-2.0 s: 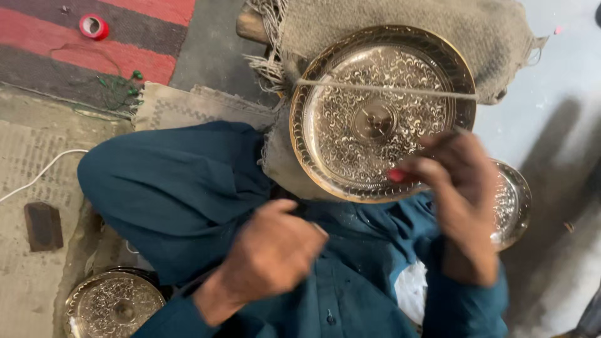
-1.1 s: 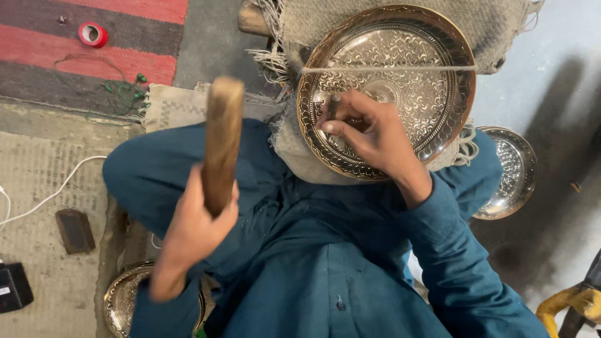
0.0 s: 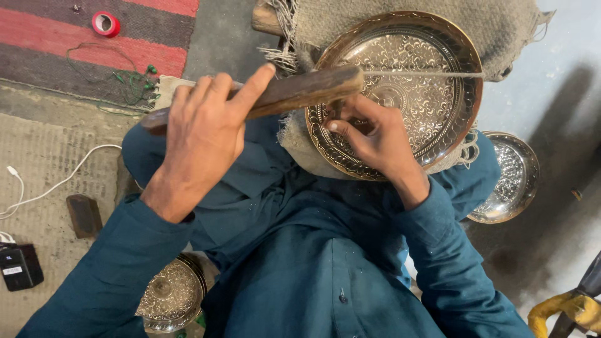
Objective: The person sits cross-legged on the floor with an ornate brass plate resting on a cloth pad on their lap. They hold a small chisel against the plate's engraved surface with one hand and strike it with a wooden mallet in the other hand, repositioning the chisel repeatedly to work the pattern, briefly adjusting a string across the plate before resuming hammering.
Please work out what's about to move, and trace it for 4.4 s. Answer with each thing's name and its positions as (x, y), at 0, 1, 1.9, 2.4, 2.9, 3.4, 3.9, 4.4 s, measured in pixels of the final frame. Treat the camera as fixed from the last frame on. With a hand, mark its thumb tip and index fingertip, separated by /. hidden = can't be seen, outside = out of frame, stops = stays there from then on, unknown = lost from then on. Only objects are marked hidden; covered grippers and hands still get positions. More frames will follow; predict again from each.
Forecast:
wooden mallet stick: (255, 100) (272, 65) (265, 108) (253, 78) (264, 118) (240, 85) (260, 108) (257, 84)
left hand: (235, 110)/(268, 65) (256, 116)/(247, 51) (246, 129)/(269, 81) (243, 125)/(237, 77) (242, 139)/(267, 89) (245, 134)/(235, 83) (235, 131)/(258, 79) (246, 131)/(249, 74)
right hand: (330, 127)/(335, 111) (333, 126)/(334, 107) (334, 130)/(343, 120) (337, 132)/(337, 112) (335, 134)/(338, 124) (333, 134)/(336, 115) (335, 135)/(334, 114) (335, 137)/(337, 122)

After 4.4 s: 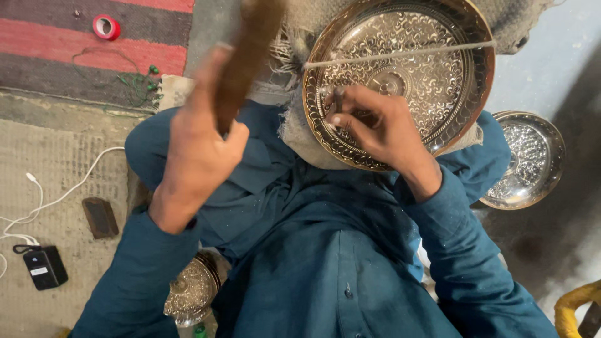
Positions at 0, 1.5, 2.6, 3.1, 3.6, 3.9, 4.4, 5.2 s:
wooden mallet stick: (244, 68) (265, 96) (261, 92) (254, 96) (273, 102) (271, 111) (269, 106) (251, 82)
left hand: (239, 119)/(232, 56) (254, 139)/(242, 84) (242, 131)/(238, 79) (251, 134)/(234, 81) (249, 134)/(255, 83) (246, 134)/(261, 84) (247, 127)/(256, 77) (256, 123)/(227, 72)
right hand: (333, 120)/(334, 105) (338, 117)/(342, 103) (340, 110)/(343, 100) (342, 113)/(345, 98) (342, 112)/(338, 96) (342, 115)/(339, 104) (338, 116)/(336, 104) (336, 118)/(335, 98)

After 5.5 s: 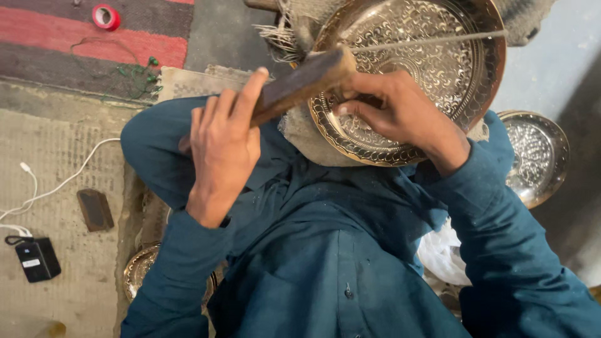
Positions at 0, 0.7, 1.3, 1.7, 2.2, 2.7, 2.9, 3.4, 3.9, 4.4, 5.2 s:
wooden mallet stick: (272, 100) (268, 100) (243, 81) (259, 77) (237, 66) (260, 90) (267, 98) (291, 91) (279, 86) (290, 68) (285, 66)
small metal chisel: (338, 95) (335, 93) (337, 95) (334, 93) (335, 89) (360, 72) (348, 84) (346, 88) stops
left hand: (253, 126)/(260, 73) (244, 132)/(253, 77) (258, 129)/(231, 75) (253, 119)/(248, 65) (241, 112)/(220, 62) (246, 133)/(236, 78) (264, 150)/(253, 104) (264, 131)/(262, 81) (248, 109)/(271, 50) (265, 111)/(264, 51) (261, 107)/(268, 44)
right hand: (341, 109)/(334, 94) (340, 110)/(338, 92) (338, 114)/(343, 100) (337, 111)/(337, 95) (335, 108)/(334, 84) (353, 91)/(357, 78) (351, 103)/(352, 91) (345, 106)/(352, 95) (344, 106)/(353, 94) (346, 104)/(346, 92) (343, 104)/(343, 81)

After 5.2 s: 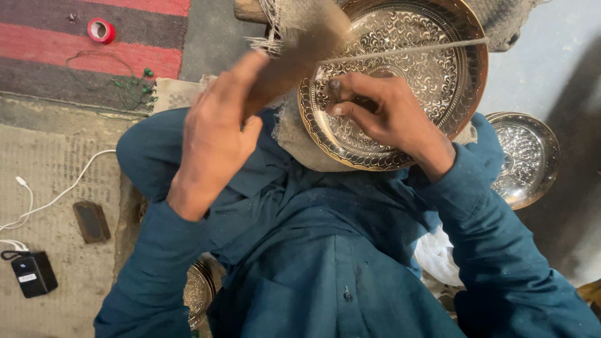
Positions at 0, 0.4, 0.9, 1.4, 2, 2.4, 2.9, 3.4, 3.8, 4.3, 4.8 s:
wooden mallet stick: (277, 75) (270, 69) (264, 78) (272, 85) (278, 62) (265, 61) (276, 73) (263, 64) (267, 56) (274, 46) (261, 44)
small metal chisel: (334, 94) (334, 93) (337, 90) (337, 90) (337, 89) (336, 91) (337, 91) (347, 81) stops
left hand: (255, 115)/(260, 55) (251, 108)/(246, 52) (260, 135)/(242, 77) (238, 111)/(259, 59) (245, 105)/(258, 52) (245, 111)/(263, 60) (251, 115)/(252, 60) (252, 118)/(238, 58) (259, 99)/(248, 35) (247, 90)/(277, 37) (257, 87)/(237, 15)
right hand: (335, 110)/(334, 88) (334, 110)/(334, 92) (337, 108)/(340, 91) (337, 108)/(340, 97) (340, 107)/(340, 95) (337, 108)/(338, 91) (335, 107)/(338, 90) (344, 99)/(347, 87) (340, 104)/(342, 87) stops

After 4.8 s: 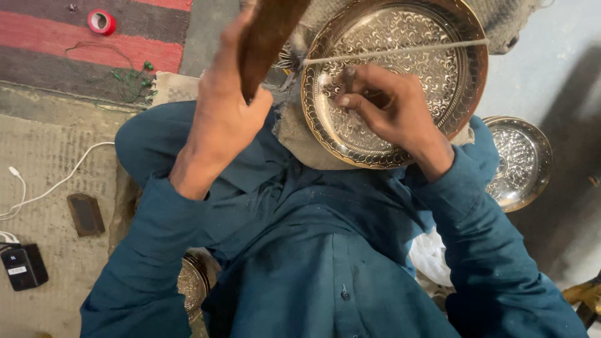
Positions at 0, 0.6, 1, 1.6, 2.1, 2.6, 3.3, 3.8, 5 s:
wooden mallet stick: (268, 39) (273, 77) (222, 108) (277, 75) (291, 55) (300, 44) (300, 50) (294, 49) (278, 40)
small metal chisel: (347, 83) (346, 84) (373, 77) (359, 79) (358, 75) (359, 75) (356, 76) (355, 74) (364, 70)
left hand: (262, 82)/(246, 10) (242, 103)/(255, 49) (246, 149)/(231, 128) (256, 124)/(246, 78) (254, 73)/(287, 22) (257, 67)/(290, 12) (267, 60)/(300, 13) (257, 71)/(290, 16) (259, 89)/(265, 27)
right hand: (342, 99)/(342, 85) (341, 102)/(346, 87) (366, 95)/(368, 65) (350, 94)/(356, 79) (349, 93)/(352, 73) (351, 92)/(354, 71) (349, 91)/(355, 68) (351, 92)/(351, 71) (359, 89)/(357, 73)

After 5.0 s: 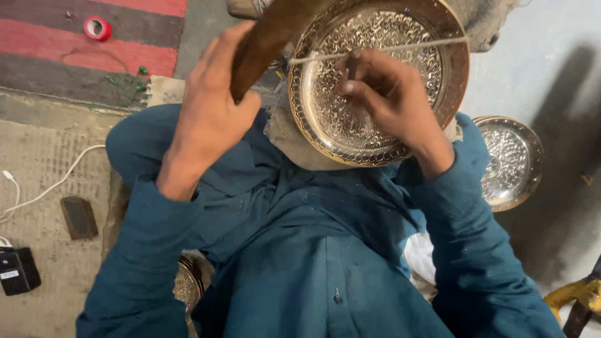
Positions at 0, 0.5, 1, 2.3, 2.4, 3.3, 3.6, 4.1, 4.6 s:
wooden mallet stick: (266, 42) (260, 57) (285, 72) (238, 105) (239, 100) (275, 68) (280, 53) (282, 31) (238, 180)
small metal chisel: (351, 70) (347, 81) (347, 82) (357, 70) (351, 73) (349, 81) (350, 74) (350, 75) (533, 66)
left hand: (248, 90)/(252, 30) (259, 99)/(245, 37) (252, 94)/(277, 41) (245, 154)/(229, 122) (245, 153)/(231, 118) (246, 78)/(282, 27) (250, 77)/(272, 23) (250, 81)/(269, 18) (221, 214)/(228, 181)
right hand: (347, 89)/(345, 74) (343, 95)/(348, 83) (342, 96)/(353, 87) (349, 86)/(349, 64) (344, 89)/(347, 69) (337, 90)/(343, 68) (342, 89)/(346, 70) (343, 89)/(344, 72) (515, 72)/(534, 61)

